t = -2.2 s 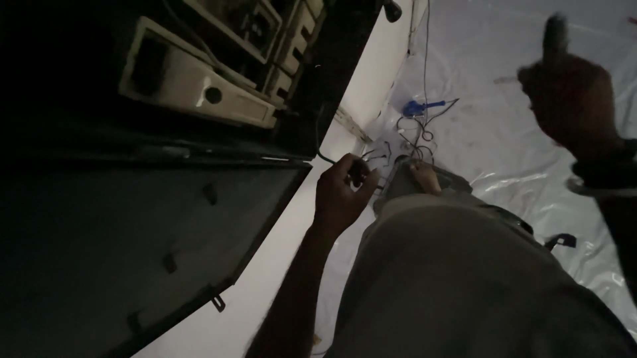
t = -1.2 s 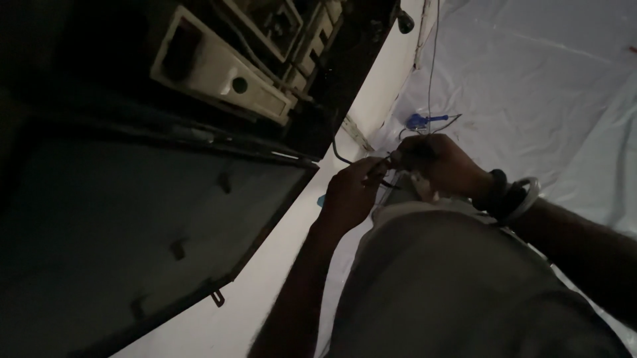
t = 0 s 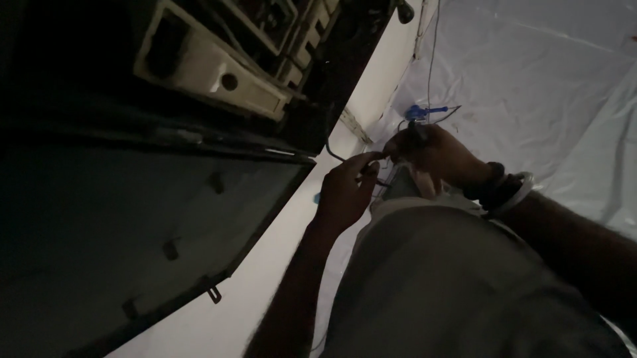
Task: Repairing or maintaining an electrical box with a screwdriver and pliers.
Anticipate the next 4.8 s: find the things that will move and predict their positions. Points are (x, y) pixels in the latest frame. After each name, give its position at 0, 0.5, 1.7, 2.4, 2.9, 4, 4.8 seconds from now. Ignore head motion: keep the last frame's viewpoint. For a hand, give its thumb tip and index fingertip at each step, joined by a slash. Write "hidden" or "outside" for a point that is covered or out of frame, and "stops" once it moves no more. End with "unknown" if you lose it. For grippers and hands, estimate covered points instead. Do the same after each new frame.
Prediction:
red-handled pliers: (423, 144) (420, 140) (430, 138) (464, 117) (398, 89) (344, 60) (365, 43)
teal-handled screwdriver: (317, 198) hidden (321, 203) (291, 210) (290, 193) (285, 211) (314, 214)
black cable with split ends: (344, 161) (345, 158) (343, 160) (329, 161) (331, 149) (298, 157) (330, 150)
stiff grey wire: (242, 54) (242, 54) (242, 54) (242, 54) (242, 54) (230, 21) (231, 26)
left hand: (375, 170)/(377, 158) (369, 155)/(375, 153) (366, 162)/(374, 154) (336, 161)/(342, 149) (355, 174)/(344, 144) (307, 148)/(301, 140) (343, 152)/(328, 137)
right hand: (396, 149)/(389, 150) (401, 137)/(394, 141) (405, 147)/(395, 115) (439, 130)/(440, 109) (347, 107)/(341, 91) (302, 75)/(296, 62) (316, 66)/(308, 49)

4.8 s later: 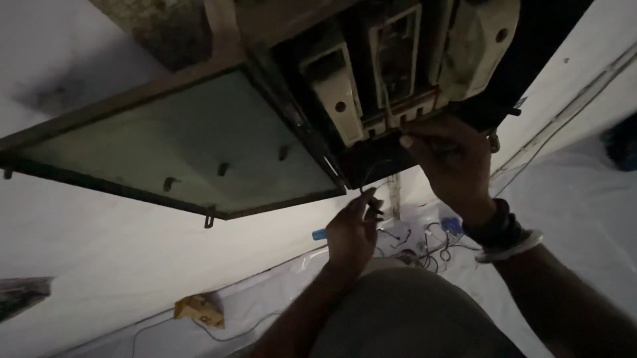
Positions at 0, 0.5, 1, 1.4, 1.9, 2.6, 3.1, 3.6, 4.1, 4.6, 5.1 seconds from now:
red-handled pliers: (450, 151) (486, 144) (462, 161) (465, 160) (474, 223) (440, 234) (471, 179) (494, 252) (489, 225) (461, 269) (462, 250)
teal-handled screwdriver: (320, 235) (348, 205) (343, 210) (338, 214) (333, 219) (337, 213) (337, 219) (338, 225) (338, 231) (357, 230) (335, 223)
black cable with split ends: (366, 199) (391, 185) (390, 188) (390, 191) (389, 194) (376, 178) (370, 181) (376, 188) (386, 200) (391, 206) (390, 200)
stiff grey wire: (382, 85) (414, 84) (409, 92) (406, 97) (405, 106) stops
left hand: (375, 208)/(372, 189) (414, 172)/(414, 159) (404, 151)/(404, 145) (404, 150)/(405, 145) (405, 195)/(400, 179) (396, 167)/(396, 166) (384, 180)/(377, 176) (391, 198)/(385, 187) (406, 204)/(393, 179) (449, 282)/(442, 264) (429, 267)/(431, 257)
right hand: (407, 140)/(411, 127) (445, 134)/(448, 125) (425, 150)/(422, 140) (431, 155)/(431, 138) (466, 207)/(446, 203) (446, 238)/(424, 241) (473, 205)/(450, 198) (490, 253)/(473, 249) (518, 229)/(466, 218) (474, 302)/(445, 276) (479, 284)/(448, 257)

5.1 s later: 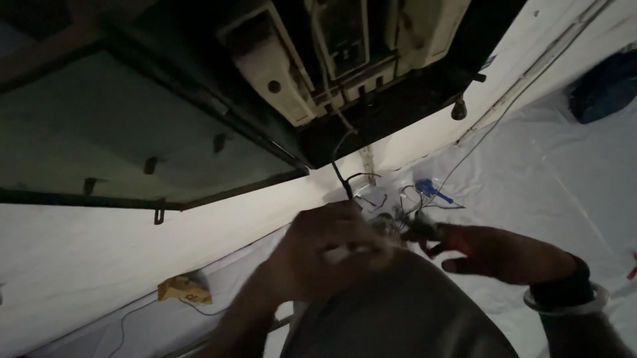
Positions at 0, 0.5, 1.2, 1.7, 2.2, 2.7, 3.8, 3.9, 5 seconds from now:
red-handled pliers: (430, 233) (485, 178) (422, 113) (420, 103) (421, 105) (422, 110) (418, 106) (424, 112) (438, 138)
teal-handled screwdriver: (291, 205) (270, 198) hidden hidden hidden hidden hidden hidden hidden
black cable with split ends: (345, 185) (360, 184) (347, 160) (350, 141) hidden hidden (352, 114) (348, 118) (341, 125)
stiff grey wire: (324, 80) (324, 80) (346, 63) (348, 49) (341, 53) (334, 62) (337, 64) (336, 72) (338, 87)
left hand: (382, 261)/(386, 250) (362, 208)/(348, 164) (366, 144)/(360, 138) (367, 129)/(363, 118) (361, 125)/(358, 121) (363, 121)/(362, 118) (362, 117)/(364, 98) (361, 117)/(363, 100) (358, 119)/(360, 109)
right hand: (443, 269)/(415, 238) (463, 182)/(440, 179) (381, 127)/(385, 115) (388, 111)/(386, 105) (384, 116)/(382, 108) (383, 119)/(384, 108) (397, 110)/(387, 113) (402, 121)/(392, 120) (438, 165)/(434, 130)

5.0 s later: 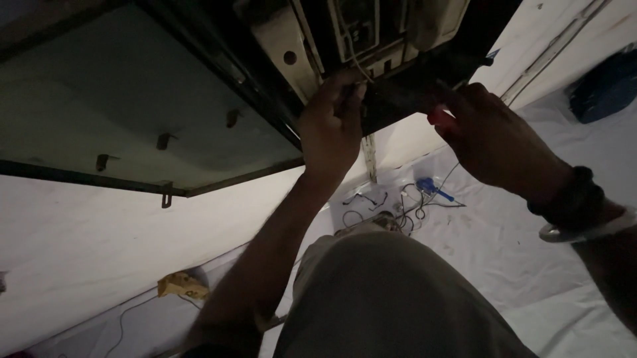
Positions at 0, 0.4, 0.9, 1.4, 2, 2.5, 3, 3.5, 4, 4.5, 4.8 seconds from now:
red-handled pliers: (436, 106) (435, 108) (432, 115) (425, 142) (442, 109) (439, 109) (438, 108) (440, 113) (435, 145) (437, 133) (448, 121)
black cable with split ends: (345, 94) (344, 95) (344, 96) (352, 90) (353, 92) (358, 90) (358, 89) (364, 87) stops
stiff grey wire: (349, 45) (350, 43) (351, 42) (363, 44) (364, 40) (367, 39) (366, 36) (375, 30) (374, 39) stops
left hand: (361, 88)/(362, 78) (360, 89)/(362, 77) (362, 89)/(363, 77) (369, 88)/(368, 75) (372, 84)/(373, 73) (376, 85)/(378, 76) (375, 83)/(379, 77) (381, 81)/(382, 72) (380, 84)/(381, 77) stops
right hand: (437, 132)/(431, 98) (435, 130)/(432, 89) (435, 137)/(428, 97) (429, 149)/(402, 161) (435, 128)/(460, 78) (433, 122)/(456, 80) (434, 117)/(455, 83) (438, 119)/(454, 84) (438, 158)/(413, 158) (433, 160)/(429, 154) (443, 153)/(447, 137)

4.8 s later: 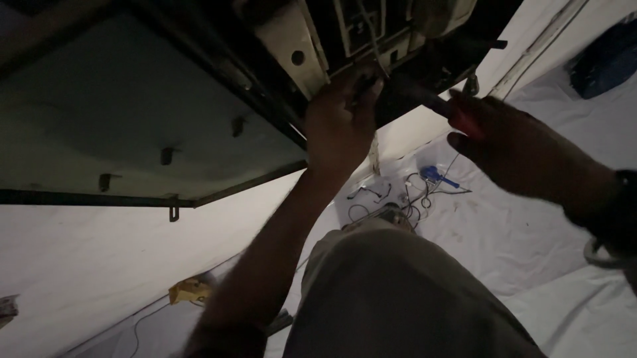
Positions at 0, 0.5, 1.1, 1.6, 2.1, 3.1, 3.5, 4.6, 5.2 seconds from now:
red-handled pliers: (453, 112) (448, 109) (448, 106) (451, 133) (435, 144) (438, 142) (436, 154) (424, 160) (405, 145)
black cable with split ends: (362, 87) (361, 89) (367, 85) (369, 85) (372, 83) (371, 85) (370, 90) (376, 83) (388, 71)
stiff grey wire: (372, 35) (370, 34) (373, 26) (386, 28) (385, 28) (385, 35) (390, 41) (379, 28) (386, 9)
left hand: (379, 84)/(380, 72) (375, 84)/(379, 69) (380, 84)/(383, 71) (386, 84)/(389, 70) (387, 86)/(386, 72) (390, 84)/(391, 66) (392, 88)/(393, 70) (389, 84)/(393, 74) (388, 81)/(394, 63)
right hand: (450, 146)/(453, 129) (441, 126)/(465, 80) (440, 119)/(460, 88) (446, 151)/(438, 157) (440, 164)/(431, 171) (447, 161)/(425, 165) (451, 169)/(432, 181) (429, 181)/(413, 167) (399, 170)/(392, 148)

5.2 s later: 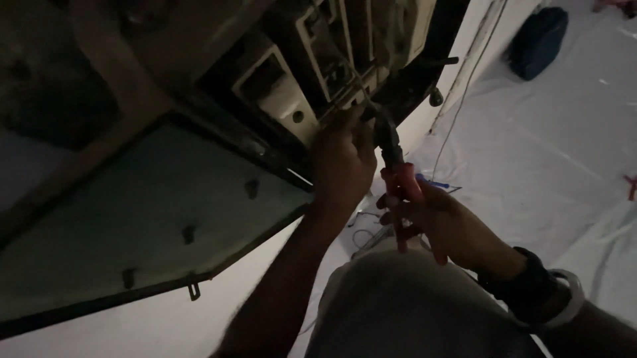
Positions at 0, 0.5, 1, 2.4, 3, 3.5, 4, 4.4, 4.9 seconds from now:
red-handled pliers: (398, 174) (411, 168) (424, 147) (418, 173) (403, 165) (403, 167) (423, 134) (440, 155) (416, 103)
black cable with split ends: (366, 115) (366, 122) hidden (367, 118) (373, 112) (375, 116) (368, 124) (358, 136) (337, 144)
stiff grey wire: (350, 66) (354, 66) (355, 60) (345, 72) (347, 66) (345, 60) (344, 67) (338, 70) (331, 74)
left hand: (368, 125)/(370, 108) (368, 134)/(371, 114) (365, 133)/(364, 101) (372, 126)/(369, 105) (382, 119)/(379, 107) (385, 123)/(380, 111) (383, 127)/(378, 121) (367, 136)/(362, 117) (350, 144)/(343, 124)
right hand: (400, 199)/(387, 178) (406, 197)/(398, 174) (426, 181)/(443, 157) (452, 180)/(412, 190) (406, 183)/(395, 186) (394, 181)/(396, 176) (427, 184)/(441, 164) (441, 187)/(446, 170) (431, 138)/(399, 91)

